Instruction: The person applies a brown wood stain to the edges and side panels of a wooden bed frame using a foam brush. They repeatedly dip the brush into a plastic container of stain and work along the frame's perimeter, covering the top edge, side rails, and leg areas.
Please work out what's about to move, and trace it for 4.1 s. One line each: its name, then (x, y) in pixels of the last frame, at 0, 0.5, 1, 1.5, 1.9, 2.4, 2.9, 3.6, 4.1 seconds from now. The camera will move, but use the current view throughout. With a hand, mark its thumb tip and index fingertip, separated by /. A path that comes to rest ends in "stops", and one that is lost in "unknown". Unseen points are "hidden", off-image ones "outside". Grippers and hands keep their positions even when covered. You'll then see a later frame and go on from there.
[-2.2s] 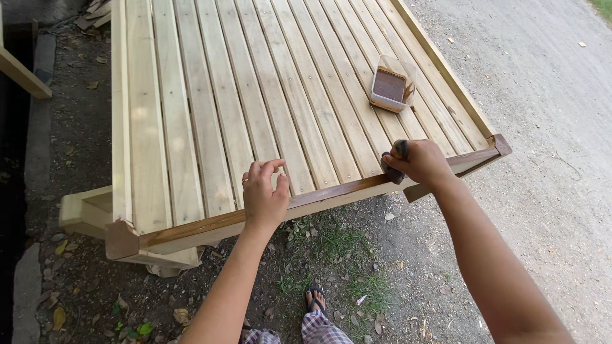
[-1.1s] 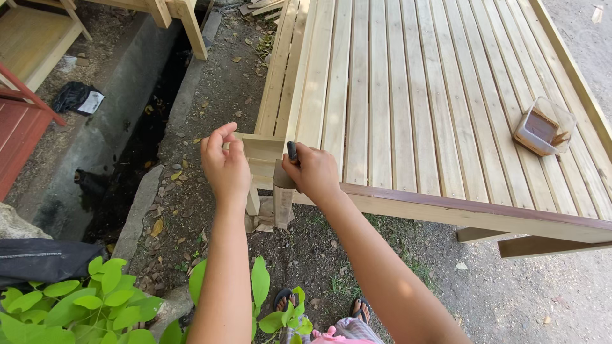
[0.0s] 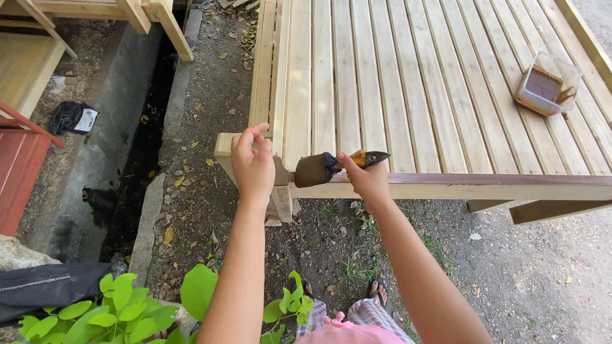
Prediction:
foam brush with yellow and black handle: (337, 164) (340, 170) (354, 170) (445, 185) (320, 160) (309, 160) (391, 167) (540, 187) (611, 189)
left hand: (267, 142)/(267, 127) (277, 150)/(278, 134) (289, 148)/(290, 131) (307, 146)/(311, 131) (268, 143)/(268, 126) (251, 146)/(249, 130) (302, 146)/(304, 131) (399, 159)/(405, 148) (488, 159)/(494, 151)
right hand: (338, 156)/(345, 167) (336, 168)/(343, 165) (347, 167)/(354, 163) (443, 181)/(448, 178) (316, 158)/(323, 155) (303, 159)/(310, 155) (385, 164)/(392, 163) (533, 184)/(545, 180) (602, 186)/outside

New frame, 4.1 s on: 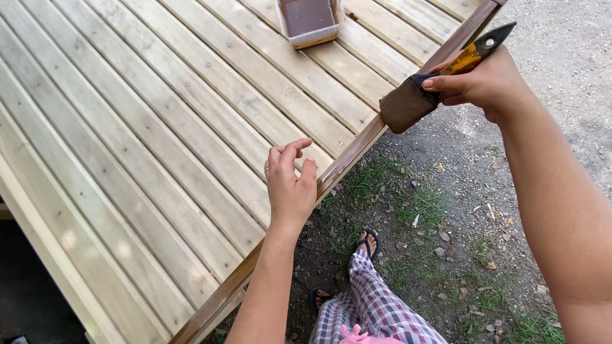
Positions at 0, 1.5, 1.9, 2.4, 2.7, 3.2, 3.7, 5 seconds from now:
foam brush with yellow and black handle: (438, 80) outside (482, 2) outside outside (510, 66) (510, 56) (479, 72)
left hand: (310, 160)/(310, 143) (434, 37)/(438, 21) (411, 29)/(412, 13) (416, 24)/(418, 7) (437, 28)/(439, 12) (430, 49)/(433, 34) (436, 51)/(439, 37) (453, 85)/(457, 66)
right hand: (427, 86)/(438, 72) outside (476, 4)/outside outside outside (498, 72)/(514, 57) (496, 57)/(516, 42) (471, 70)/(488, 63)

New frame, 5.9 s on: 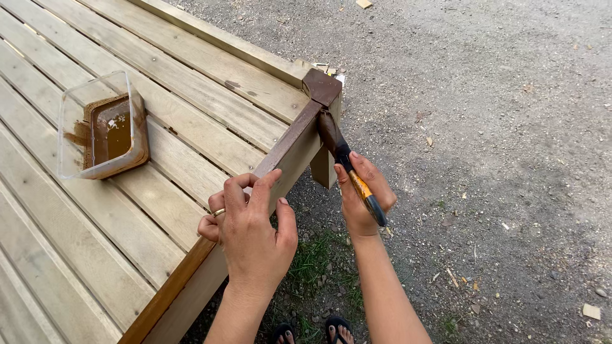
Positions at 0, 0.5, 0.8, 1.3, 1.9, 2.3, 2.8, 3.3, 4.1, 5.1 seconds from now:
foam brush with yellow and black handle: (348, 166) (345, 163) (320, 215) (347, 162) (349, 181) (328, 191) (340, 174) (349, 185) (350, 176) (342, 189)
left hand: (281, 210)/(277, 178) (277, 217)/(274, 186) (262, 214)/(258, 184) (255, 222)/(253, 192) (264, 226)/(261, 198) (260, 227)/(255, 199) (250, 231)/(244, 203) (242, 236)/(238, 209) (255, 228)/(251, 202) (250, 237)/(248, 211)
right hand: (338, 164)/(354, 153) (335, 160)/(351, 144) (308, 216)/(318, 196) (337, 159)/(352, 143) (340, 179)/(352, 166) (320, 193)/(331, 177) (329, 173)/(342, 157) (337, 188)/(346, 171) (339, 181)/(351, 165) (330, 192)/(338, 177)

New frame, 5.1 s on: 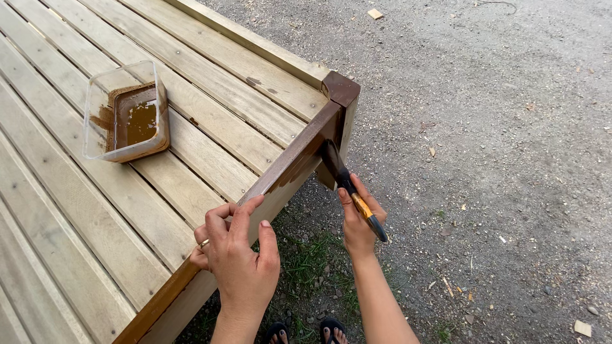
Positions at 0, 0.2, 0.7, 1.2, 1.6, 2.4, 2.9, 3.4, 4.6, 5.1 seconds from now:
foam brush with yellow and black handle: (351, 189) (334, 215) (358, 181) (364, 183) (345, 201) (343, 205) (369, 164) (337, 211) outside outside
left hand: (264, 228)/(263, 203) (276, 227)/(272, 201) (266, 227)/(264, 203) (267, 229)/(265, 205) (264, 230)/(263, 205) (248, 229)/(247, 205) (229, 234)/(227, 212) (185, 270)/(182, 246) outside outside
right hand: (340, 192)/(348, 177) (327, 221)/(334, 202) (348, 182)/(358, 169) (356, 185)/(365, 172) (335, 206)/(343, 191) (336, 213)/(341, 195) (365, 171)/(371, 156) (327, 217)/(335, 196) outside outside

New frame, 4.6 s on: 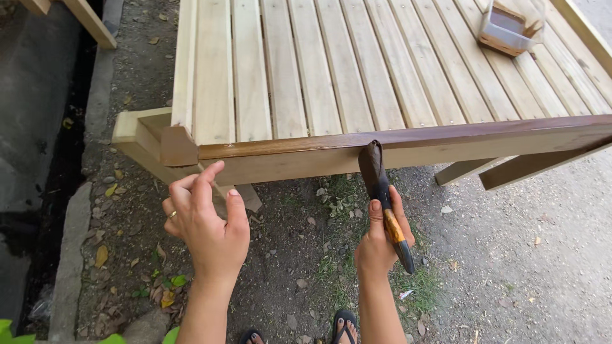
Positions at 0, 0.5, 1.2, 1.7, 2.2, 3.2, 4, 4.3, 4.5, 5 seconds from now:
foam brush with yellow and black handle: (384, 204) (317, 210) (268, 192) (262, 195) (387, 183) (288, 195) (520, 191) (487, 187) (454, 192) (315, 213)
left hand: (234, 196)/(221, 167) (195, 209)/(180, 188) (180, 215)/(164, 196) (183, 215)/(171, 196) (226, 205)/(219, 187) (201, 211)/(194, 192) (324, 190)/(324, 172) (327, 198)/(327, 181) (313, 195)/(313, 179) (230, 211)/(225, 194)
right hand: (374, 203)/(391, 188) (305, 210)/(316, 191) (259, 200)/(264, 179) (253, 202)/(262, 180) (384, 190)/(389, 171) (275, 199)/(283, 179) (515, 187)/(527, 180) (484, 183)/(498, 178) (449, 190)/(464, 183) (304, 214)/(324, 198)

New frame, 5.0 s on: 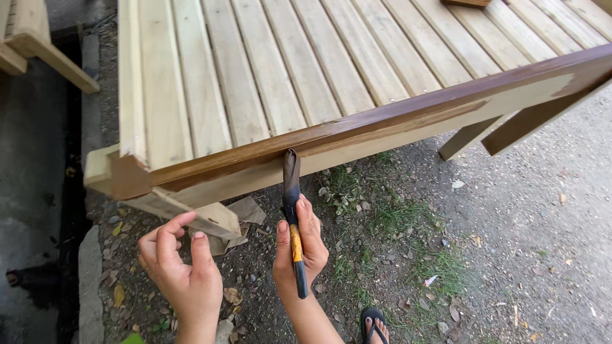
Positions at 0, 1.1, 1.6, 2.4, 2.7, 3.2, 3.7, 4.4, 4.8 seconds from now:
foam brush with yellow and black handle: (294, 218) (229, 232) (226, 214) (245, 206) (293, 191) (303, 188) (227, 205) (221, 193) (240, 190)
left hand: (202, 234)/(192, 217) (165, 255)/(152, 239) (170, 251)/(157, 237) (233, 239)/(241, 236) (298, 199)/(306, 204) (319, 182)/(330, 189) (229, 232)/(220, 228) (269, 253)/(232, 260) (274, 254)/(242, 259)
right hand: (282, 221)/(300, 200) (230, 239)/(226, 222) (240, 222)/(220, 208) (250, 216)/(240, 200) (297, 198)/(292, 182) (334, 216)/(318, 188) (276, 221)/(244, 207) (280, 206)/(235, 192) (291, 201)/(249, 190)

